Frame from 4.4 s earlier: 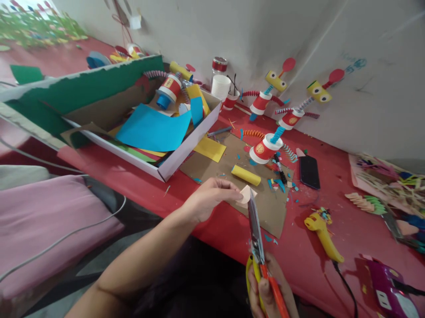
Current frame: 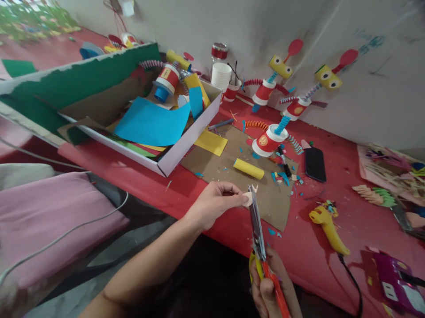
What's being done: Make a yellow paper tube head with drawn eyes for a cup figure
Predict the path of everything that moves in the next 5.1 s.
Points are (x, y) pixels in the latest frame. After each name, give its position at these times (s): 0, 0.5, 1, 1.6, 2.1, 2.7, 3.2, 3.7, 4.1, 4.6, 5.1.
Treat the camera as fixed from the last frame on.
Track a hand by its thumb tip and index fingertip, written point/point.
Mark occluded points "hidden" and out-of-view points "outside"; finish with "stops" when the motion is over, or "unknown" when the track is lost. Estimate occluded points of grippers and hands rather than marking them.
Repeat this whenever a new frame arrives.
red and yellow scissors: (260, 249) (260, 250) (259, 251) (262, 252) (321, 216) (320, 214) (310, 226) (298, 213) (292, 203) (289, 207) (289, 207)
pale paper circle: (247, 199) (246, 196) (244, 196) (240, 192) (233, 186) (236, 188) (242, 181) (248, 174) (252, 169) (255, 180) (255, 182)
pale paper circle: (247, 199) (246, 196) (244, 196) (240, 192) (233, 186) (236, 188) (242, 181) (248, 174) (252, 169) (255, 180) (256, 182)
left hand: (251, 197)/(246, 201) (251, 194)/(245, 198) (250, 193)/(244, 197) (246, 190)/(240, 193) (236, 183)/(231, 188) (240, 187)/(234, 190) (249, 167)/(247, 167) (244, 165)/(243, 167) (257, 169)/(251, 172) (258, 181)/(256, 180) (254, 179)/(258, 178)
right hand: (268, 282)/(251, 256) (268, 283)/(249, 257) (265, 282)/(249, 259) (265, 280)/(251, 254) (330, 217)/(306, 232) (337, 208)/(307, 207) (299, 219)/(294, 223) (287, 210)/(290, 201) (290, 205)/(287, 199) (260, 179)/(253, 178) (258, 180)/(253, 184)

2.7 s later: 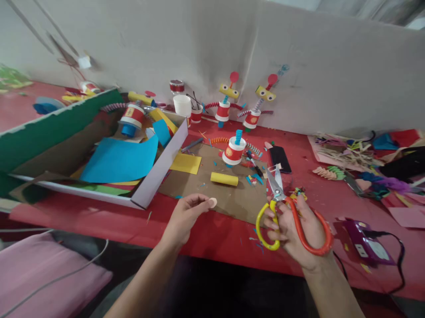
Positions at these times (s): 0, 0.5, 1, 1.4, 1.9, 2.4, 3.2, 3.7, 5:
red and yellow scissors: (282, 205) (280, 217) (273, 209) (265, 201) (261, 206) stops
pale paper circle: (212, 202) (217, 194) (221, 186) (224, 181) (231, 189) (231, 192) (227, 193) (230, 193) (226, 203)
pale paper circle: (212, 202) (217, 194) (221, 186) (224, 181) (231, 190) (232, 192) (236, 188) (232, 193) (234, 206)
left hand: (215, 200)/(212, 204) (223, 179)/(221, 180) (219, 178)/(219, 181) (228, 180)/(225, 183) (233, 190)/(232, 189) (230, 189)/(234, 187) (226, 192)/(228, 191) (232, 193)/(232, 192) (224, 199)/(223, 203)
right hand: (295, 195)/(274, 202) (272, 214)/(271, 219) (265, 209)/(267, 200) (265, 203)/(263, 199) (234, 187)/(230, 188) (233, 189)/(231, 194) (238, 185)/(236, 189) (233, 189)/(230, 193) (233, 204)/(232, 206)

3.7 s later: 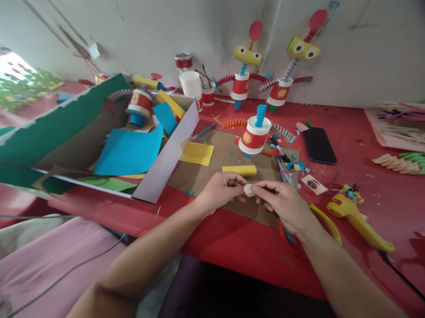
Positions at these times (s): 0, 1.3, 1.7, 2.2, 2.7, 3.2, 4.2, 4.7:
pale paper circle: (247, 190) (242, 202) (240, 200) stops
pale paper circle: (250, 190) (252, 205) stops
left hand: (250, 191)/(249, 188) (239, 197)/(238, 201) (237, 196)/(236, 196) (238, 198)/(238, 198) (213, 156)/(215, 154) (198, 150)/(187, 160) (191, 153)/(179, 144) (202, 149)/(205, 142)
right hand: (251, 186)/(247, 189) (251, 204)/(249, 205) (253, 201)/(250, 203) (252, 202)/(253, 203) (278, 187)/(270, 189) (311, 151)/(304, 151) outside/(404, 203) (319, 159)/(308, 153)

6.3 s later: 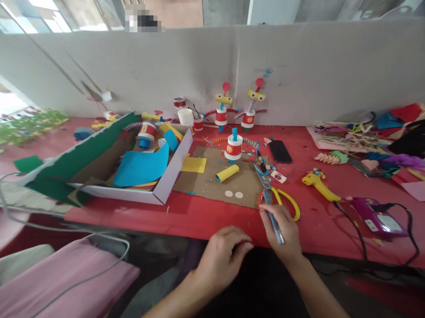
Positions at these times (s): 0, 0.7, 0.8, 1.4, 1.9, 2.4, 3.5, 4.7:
yellow paper tube: (227, 173) (204, 167) (201, 165) stops
blue-grey pen: (274, 219) (288, 211) (279, 205) (255, 196) (282, 186) (268, 183) (257, 187) (255, 187)
clear pen cap: hidden hidden hidden (236, 210) (224, 187) (215, 171) stops
left hand: (250, 244)/(255, 246) (202, 174)/(201, 165) (200, 175)/(197, 165) (244, 208)/(245, 215) (219, 176)/(221, 177) (234, 200)/(234, 197) (233, 202)/(239, 192) (231, 201)/(238, 194)
right hand: (264, 215)/(260, 207) (279, 209)/(277, 198) (279, 209)/(275, 192) (245, 200)/(240, 201) (264, 180)/(266, 181) (251, 181)/(250, 182) (245, 190)/(244, 189) (243, 189)/(244, 190)

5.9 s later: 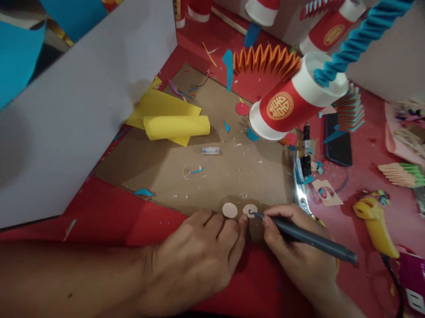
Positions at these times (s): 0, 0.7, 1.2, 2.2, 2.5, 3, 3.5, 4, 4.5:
blue-grey pen: (305, 237) (305, 234) (302, 234) (331, 237) (327, 237) (288, 245) (330, 253) (331, 248) (329, 248)
left hand: (229, 238)/(250, 219) (231, 237)/(249, 218) (233, 237)/(247, 219) (223, 250)/(244, 230) (215, 240)/(233, 223) (218, 242)/(231, 223) (224, 223)/(234, 210) (233, 216)/(229, 213) (224, 246)/(233, 227)
right hand: (265, 216)/(265, 219) (264, 213)/(264, 215) (262, 212)/(262, 214) (285, 215)/(281, 214) (280, 218)/(277, 215) (253, 224)/(250, 222) (285, 222)/(279, 220) stops

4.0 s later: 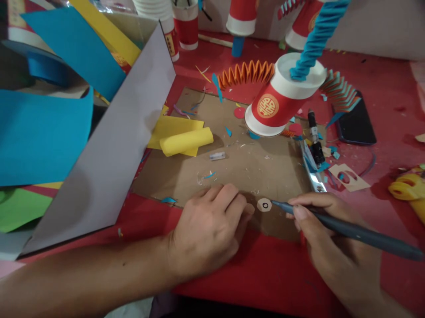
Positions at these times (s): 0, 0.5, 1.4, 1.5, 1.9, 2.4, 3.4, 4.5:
blue-grey pen: (347, 229) (346, 229) (300, 234) (299, 233) (299, 231) stops
left hand: (247, 211)/(243, 209) (243, 240)/(249, 221) (240, 246)/(250, 225) (241, 246)/(249, 225) (243, 244)/(249, 224) (243, 244)/(247, 227) (244, 244)/(246, 229) (244, 244)/(248, 225)
right hand: (297, 206)/(290, 205) (296, 208)/(289, 207) (263, 217)/(261, 218) (262, 216)/(260, 217) (262, 216)/(261, 216) (260, 216)/(259, 214) (264, 214)/(265, 214) (263, 215)/(262, 215)

